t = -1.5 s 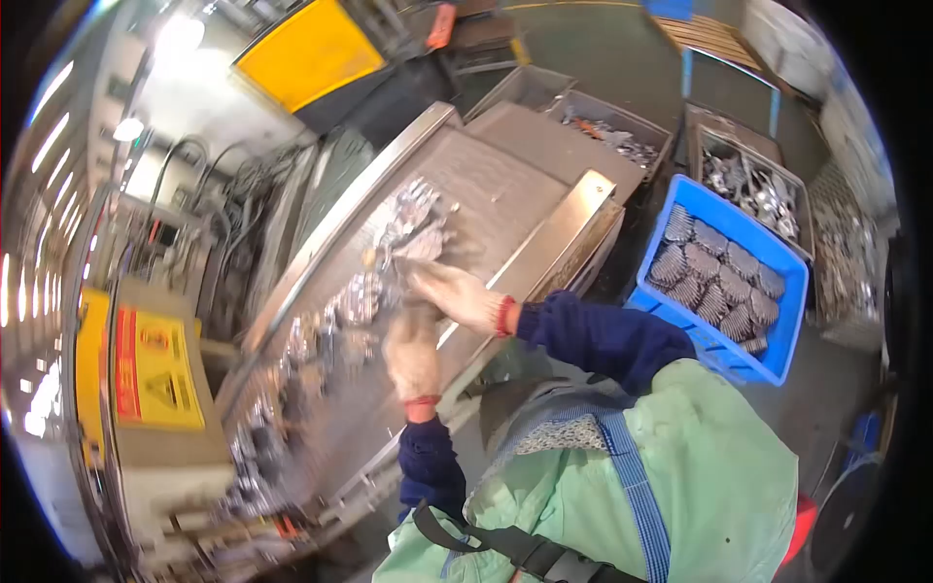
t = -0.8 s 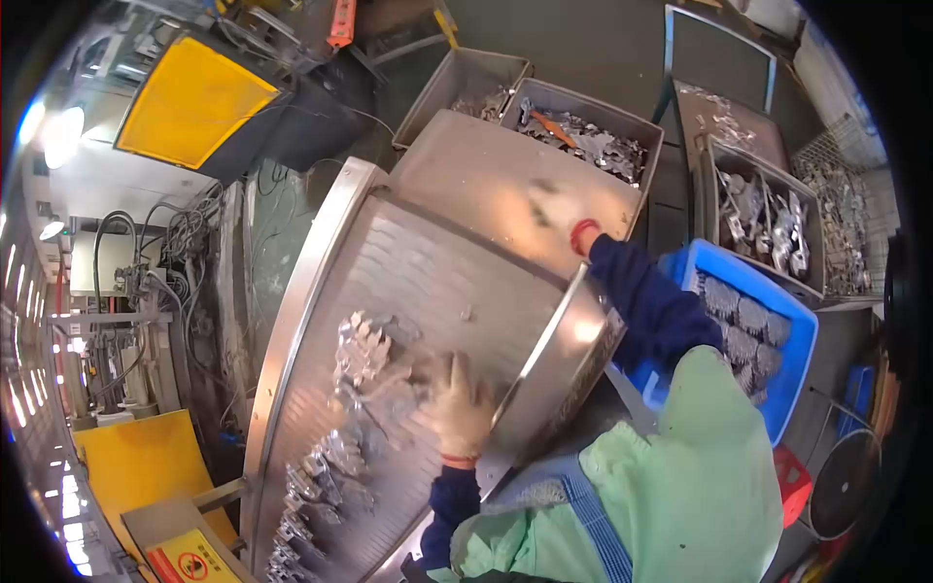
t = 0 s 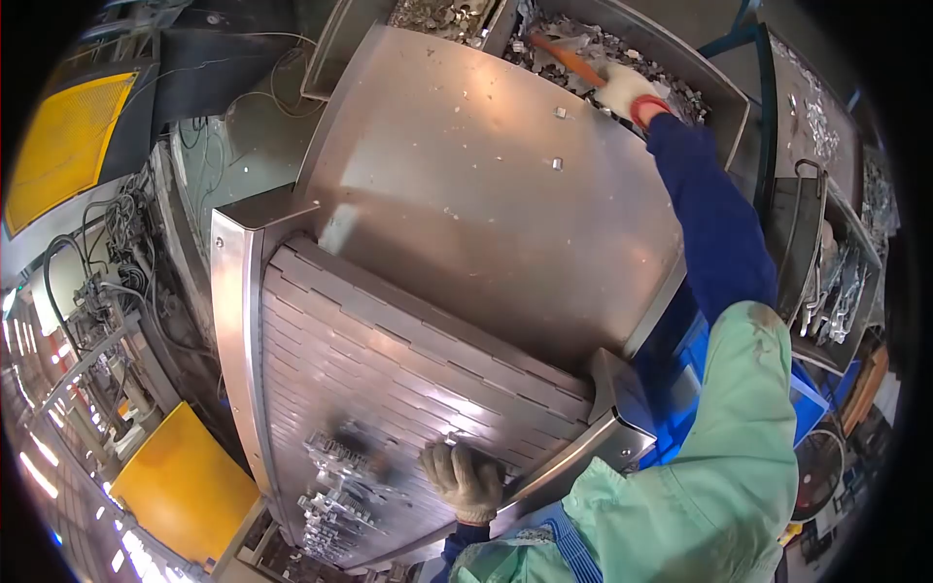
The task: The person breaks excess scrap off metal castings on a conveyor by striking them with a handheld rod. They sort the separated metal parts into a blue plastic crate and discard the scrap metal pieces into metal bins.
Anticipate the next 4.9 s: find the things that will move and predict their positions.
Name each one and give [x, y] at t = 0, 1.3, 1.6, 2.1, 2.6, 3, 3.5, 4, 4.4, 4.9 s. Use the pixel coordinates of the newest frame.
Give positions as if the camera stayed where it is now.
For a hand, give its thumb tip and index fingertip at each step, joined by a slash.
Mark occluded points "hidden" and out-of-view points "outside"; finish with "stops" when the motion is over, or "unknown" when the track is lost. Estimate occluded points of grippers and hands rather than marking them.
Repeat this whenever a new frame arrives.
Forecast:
orange striking rod: [571, 63] [610, 254] [423, 510] [361, 537] [368, 560] stops
metal casting with branched runner: [347, 459] [347, 459] [347, 459] [347, 459] [347, 459] [350, 458] [361, 436] [391, 462] [411, 452] [376, 511]
metal casting with branched runner: [351, 508] [351, 508] [351, 508] [351, 508] [349, 498] [318, 481] stops
left hand: [483, 462]/[458, 444] [476, 475]/[449, 461] [464, 534]/[455, 510] [378, 551]/[380, 547] [357, 521]/[327, 519] [331, 517]/[306, 507] [388, 507]/[361, 491] [414, 543]/[399, 520] [441, 557]/[449, 541] outside
right hand: [604, 86]/[602, 75] [642, 307]/[642, 322] [484, 536]/[500, 523] [420, 555]/[417, 537] [454, 554]/[455, 536] [529, 546]/[531, 524] [471, 554]/[472, 529] [424, 535]/[430, 518] [445, 516]/[442, 492] [432, 578]/[422, 568]

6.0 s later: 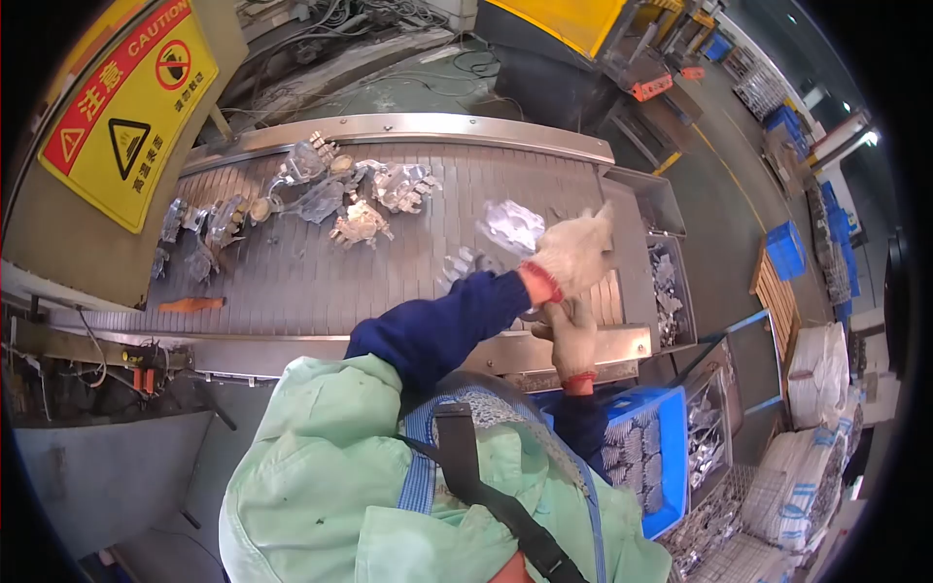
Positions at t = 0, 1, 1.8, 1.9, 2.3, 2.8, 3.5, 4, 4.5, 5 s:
orange striking rod: [192, 305] [189, 307] [434, 250] [455, 248] [469, 258] [478, 248] [500, 173] [484, 260] [486, 224] [434, 266]
metal casting with branched runner: [499, 248] [520, 283] [523, 281] [528, 279] [540, 281] [565, 266] [561, 265] [559, 264] [559, 264] [552, 269]
left hand: [604, 256]/[593, 216] [202, 309]/[189, 305] [439, 270]/[435, 272] [454, 267]/[442, 262] [521, 236]/[499, 227] [481, 253]/[457, 235] [542, 229]/[528, 214] [491, 262]/[481, 257] [488, 262]/[474, 263] [467, 271]/[447, 253]
right hand: [551, 303]/[550, 293] [574, 279]/[568, 280] [563, 284]/[581, 275] [566, 286]/[584, 278] [568, 285]/[584, 277] [579, 279]/[597, 278] [576, 285]/[598, 289] [578, 283]/[599, 286] [578, 283]/[600, 288] [574, 293]/[596, 293]

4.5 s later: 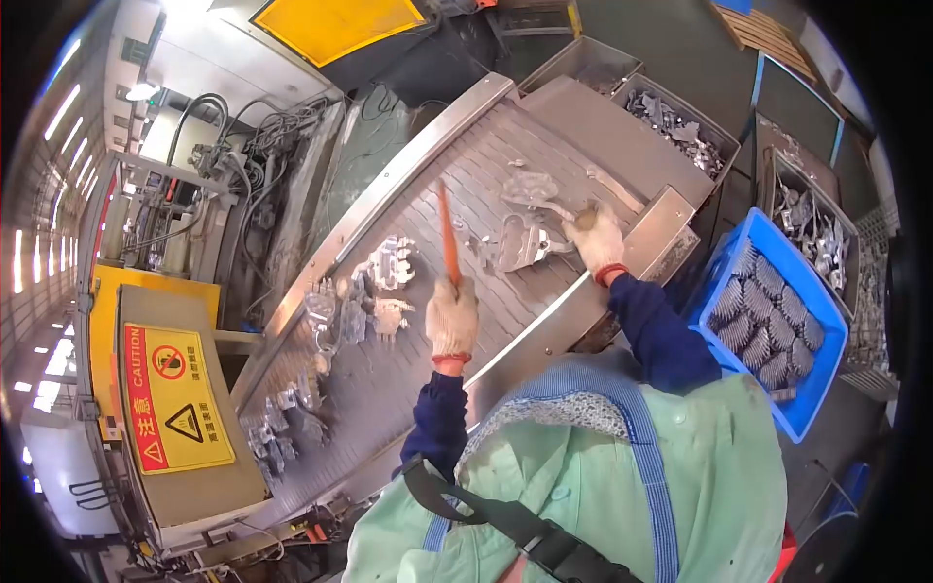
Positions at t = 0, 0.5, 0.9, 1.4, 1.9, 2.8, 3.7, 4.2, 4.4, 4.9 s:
orange striking rod: [450, 251] [447, 315] [463, 301] stops
metal casting with branched runner: [536, 220] [525, 232] [562, 258] [744, 368] [742, 381] [744, 402] [800, 383] [830, 252] stops
finned metal part: hidden hidden hidden hidden hidden hidden [841, 319] [809, 300] [817, 297] [850, 340]
left hand: [468, 284]/[463, 293] [459, 305]/[440, 302] [558, 278]/[536, 270] [776, 371]/[778, 355] [794, 396]/[788, 372] [799, 391]/[781, 371] [786, 292]/[765, 300] [733, 273]/[718, 296] [739, 275]/[733, 299] [773, 312]/[761, 330]
right hand: [566, 221]/[592, 201] [565, 236]/[588, 213] [642, 306]/[666, 271] [783, 418]/[768, 413] [782, 412]/[757, 425] [776, 406]/[760, 422] [832, 375]/[821, 385] [858, 260]/[859, 267] [838, 265]/[848, 263] [785, 358]/[797, 328]

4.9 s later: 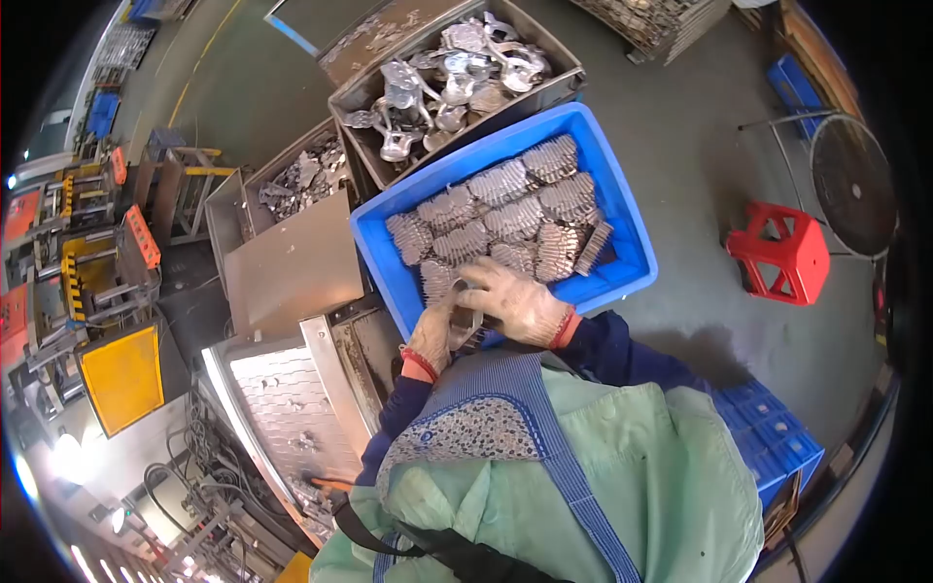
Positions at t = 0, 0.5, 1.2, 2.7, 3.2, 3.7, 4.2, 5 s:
orange striking rod: [334, 484] [334, 484] [334, 484] [334, 484] [334, 484] [325, 480] [329, 476] [298, 492]
metal casting with branched runner: hidden hidden hidden [288, 529] [305, 509] [315, 432] [303, 419] [299, 425]
finned metal part: [466, 315] [528, 220] [549, 158] [531, 183] stops
left hand: [446, 285]/[465, 295] [420, 314]/[441, 315] [424, 348]/[442, 341] [307, 515]/[301, 513] [317, 510]/[311, 500] [344, 472]/[334, 479] [350, 480]/[348, 482] [326, 492]/[325, 490]
right hand: [489, 319]/[459, 297] [532, 224]/[530, 225] [534, 177]/[551, 163] [347, 450]/[349, 430] [307, 474]/[284, 450] [300, 411]/[306, 394] [301, 400]/[314, 378] [301, 405]/[309, 379]

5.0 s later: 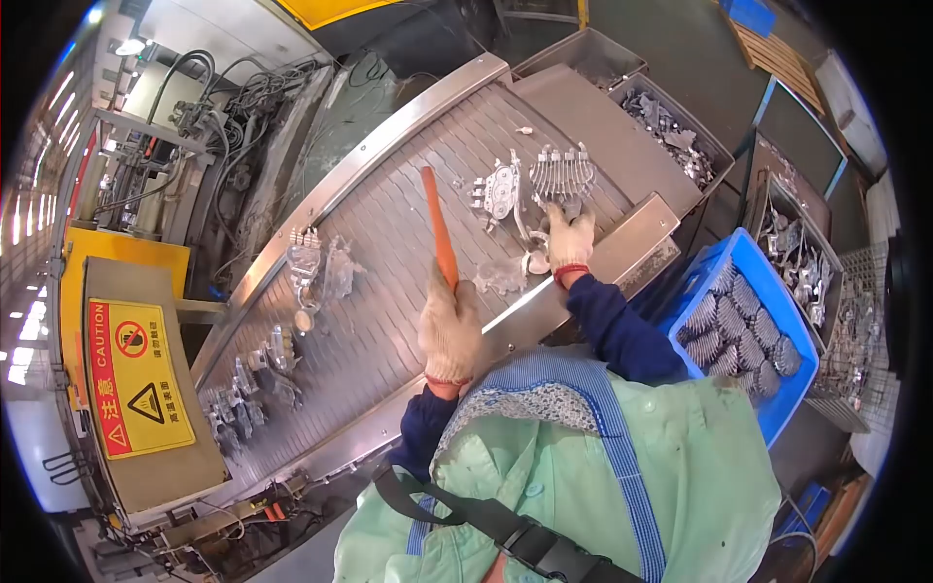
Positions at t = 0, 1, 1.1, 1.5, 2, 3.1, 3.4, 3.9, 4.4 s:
orange striking rod: [442, 240] [351, 237] [401, 266] [392, 258] [372, 265] [410, 280] [404, 271] [388, 308] [436, 316]
metal casting with branched runner: [528, 211] [490, 223] [488, 222] [490, 209] [477, 186] [476, 219] [481, 222] [490, 235] [686, 295]
left hand: [472, 288]/[456, 281] [392, 275]/[372, 264] [407, 279]/[394, 266] [423, 291]/[394, 275] [405, 295]/[393, 284] [416, 295]/[409, 298] [410, 296]/[406, 297] [401, 322]/[397, 328] [482, 306]/[466, 292]
right hand: [550, 207]/[575, 209] [515, 212]/[534, 202] [514, 213]/[531, 199] [511, 201]/[527, 194] [494, 216]/[497, 193] [484, 256]/[472, 253] [487, 260]/[473, 257] [511, 227]/[495, 208] [708, 320]/[712, 296]

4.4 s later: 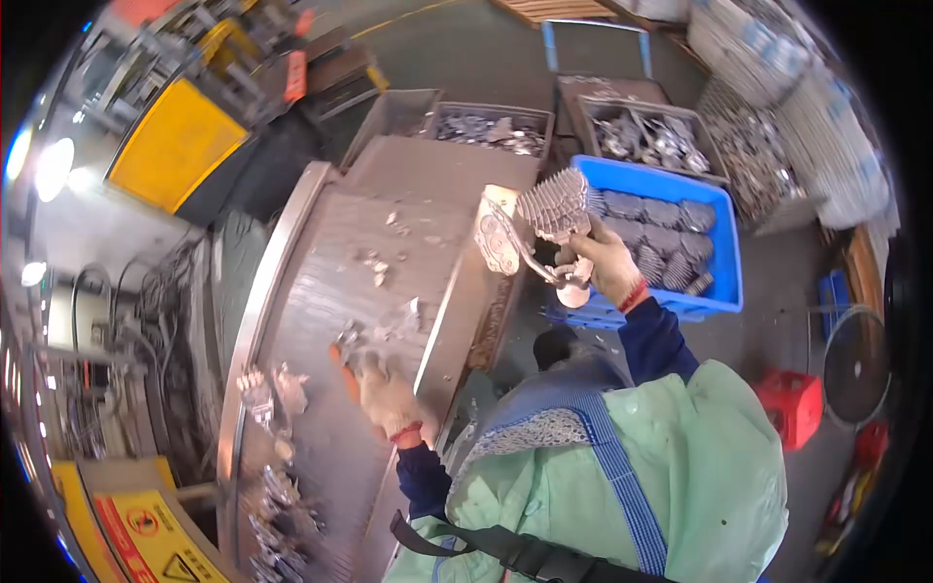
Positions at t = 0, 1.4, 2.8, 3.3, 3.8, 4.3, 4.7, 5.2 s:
orange striking rod: [350, 379] hidden hidden hidden [384, 355] stops
metal casting with branched runner: [542, 236] [688, 297] [678, 309] [703, 322] [708, 136] [683, 141] stops
finned metal part: hidden hidden hidden [681, 241] [595, 238] [597, 234] [641, 234] [680, 225]
left hand: [393, 358]/[378, 357] [695, 275]/[692, 262] [701, 268]/[672, 271] [696, 217]/[669, 239] [590, 206]/[587, 237] [593, 206]/[591, 230] [629, 215]/[632, 240] [592, 240]/[593, 264]
right hand: [572, 238]/[566, 219] [726, 308]/[737, 318] [693, 311]/[691, 330] [719, 298]/[709, 315] [728, 132]/[730, 136] [689, 136]/[696, 130] [659, 245]/[656, 218] [694, 229]/[683, 227]

